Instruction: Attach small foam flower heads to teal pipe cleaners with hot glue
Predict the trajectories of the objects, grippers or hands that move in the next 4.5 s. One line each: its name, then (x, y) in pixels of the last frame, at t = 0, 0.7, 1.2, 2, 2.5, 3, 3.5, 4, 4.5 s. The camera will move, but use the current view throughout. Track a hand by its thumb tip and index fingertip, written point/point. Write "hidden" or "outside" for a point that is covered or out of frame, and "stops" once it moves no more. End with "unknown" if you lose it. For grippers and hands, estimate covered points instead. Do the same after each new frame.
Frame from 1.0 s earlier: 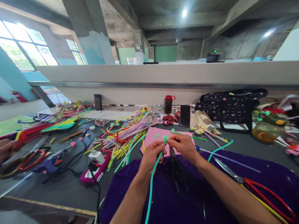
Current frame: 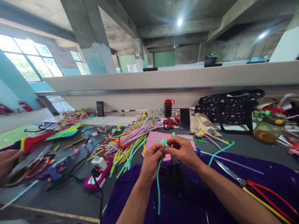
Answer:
teal pipe cleaner with flower head: (157, 175) (157, 175) (157, 175) (158, 174) (158, 175) (156, 177) (158, 170) (154, 174) (145, 171)
left hand: (165, 149)/(165, 149) (165, 150)/(166, 149) (163, 147)/(162, 147) (167, 150)/(166, 150) (165, 149)/(165, 149) (164, 147)/(164, 149) (159, 146)/(160, 148) (153, 145)/(153, 144) (144, 144)/(145, 143)
right hand: (166, 150)/(165, 146) (167, 147)/(167, 148) (172, 140)/(175, 144) (170, 143)/(165, 140) (174, 136)/(169, 141) (169, 143)/(167, 146) (172, 141)/(170, 143) (172, 146)/(171, 149) (162, 145)/(160, 139)

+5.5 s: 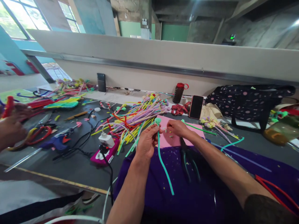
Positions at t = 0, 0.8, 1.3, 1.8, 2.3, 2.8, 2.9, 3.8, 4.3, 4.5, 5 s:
teal pipe cleaner with flower head: (160, 157) (163, 159) (163, 159) (174, 164) (177, 165) (175, 164) (176, 164) (181, 163) (184, 163) (184, 162) (185, 165)
small pale foam flower piece: hidden hidden (164, 127) (178, 132) (179, 132) (178, 132) (179, 132) (178, 135) stops
left hand: (160, 128)/(160, 127) (164, 128)/(164, 129) (164, 129)/(164, 130) (172, 133)/(172, 134) (173, 135)/(174, 135) (172, 134)/(174, 134) (173, 135)/(174, 134) (177, 136)/(176, 139) (177, 137)/(177, 140) stops
right hand: (169, 129)/(167, 129) (169, 128)/(165, 129) (167, 131)/(166, 130) (179, 134)/(177, 131) (181, 131)/(179, 131) (181, 131)/(179, 131) (181, 130)/(180, 130) (179, 136)/(178, 138) (180, 137)/(180, 139) stops

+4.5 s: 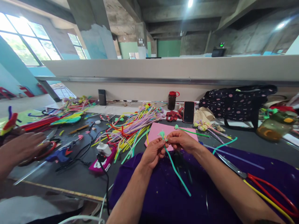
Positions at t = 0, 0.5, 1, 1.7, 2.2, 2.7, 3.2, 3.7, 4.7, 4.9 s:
teal pipe cleaner with flower head: (173, 164) (173, 166) (174, 165) (171, 166) (168, 161) (168, 165) (168, 165) (169, 165) (169, 175) (168, 176)
blue hot glue gun: (200, 143) (200, 143) (200, 143) (200, 143) (200, 143) (200, 143) (200, 143) (197, 145) (208, 142) (201, 145)
right hand: (169, 140)/(169, 143) (169, 142)/(169, 143) (168, 137)/(168, 140) (169, 135)/(167, 138) (173, 143)/(173, 145) (179, 152)/(176, 154) (205, 154)/(203, 154) (196, 152)/(203, 154) (205, 155)/(207, 152) (202, 156)/(201, 153)

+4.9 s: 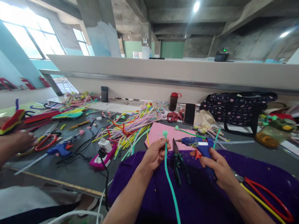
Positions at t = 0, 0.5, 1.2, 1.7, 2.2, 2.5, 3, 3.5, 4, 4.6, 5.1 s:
teal pipe cleaner with flower head: (168, 175) (175, 166) (176, 174) (175, 174) (174, 173) (174, 173) (173, 174) (169, 167) (170, 169) (171, 172) (169, 172)
blue hot glue gun: (201, 146) (193, 145) (190, 150) (190, 150) (190, 150) (191, 150) (192, 154) (204, 151) (207, 153) stops
right hand: (202, 157)/(201, 154) (191, 157)/(189, 149) (187, 164)/(187, 156) (187, 164)/(186, 154) (188, 164)/(187, 154) (187, 164)/(187, 155) (191, 164)/(189, 155) (207, 157)/(211, 159) (182, 161)/(183, 163) (185, 155)/(184, 156) (171, 143)/(170, 140)

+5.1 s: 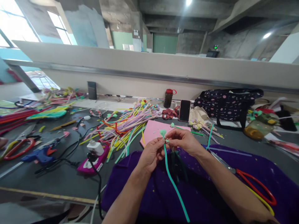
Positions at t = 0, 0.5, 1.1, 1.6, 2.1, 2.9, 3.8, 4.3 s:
teal pipe cleaner with flower head: (168, 174) (169, 173) (170, 164) (172, 174) (171, 175) (166, 174) (172, 169) (173, 167)
right hand: (169, 143)/(167, 140) (169, 140)/(168, 140) (168, 140)/(169, 142) (172, 135)/(174, 139) (172, 135)/(172, 138) (172, 135)/(172, 139) (173, 136)/(174, 140) (169, 141)/(169, 139)

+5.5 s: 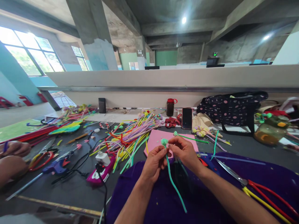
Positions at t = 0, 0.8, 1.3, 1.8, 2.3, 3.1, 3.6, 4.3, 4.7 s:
teal pipe cleaner with flower head: (170, 176) (172, 176) (175, 178) (166, 172) (154, 169) (145, 171) (146, 170) (150, 172) (151, 172)
left hand: (167, 149)/(166, 152) (163, 148)/(160, 151) (162, 147)/(160, 150) (155, 144)/(154, 147) (149, 142)/(147, 144) (149, 144)/(148, 146) (149, 144)/(149, 147) (154, 146)/(154, 148) (155, 146)/(155, 149)
right hand: (170, 146)/(169, 144) (164, 154)/(166, 161) (164, 153)/(166, 159) (159, 161)/(160, 167) (155, 178)/(157, 185) (163, 147)/(160, 148) (163, 146)/(161, 145) (163, 147)/(163, 147) (162, 142)/(162, 142)

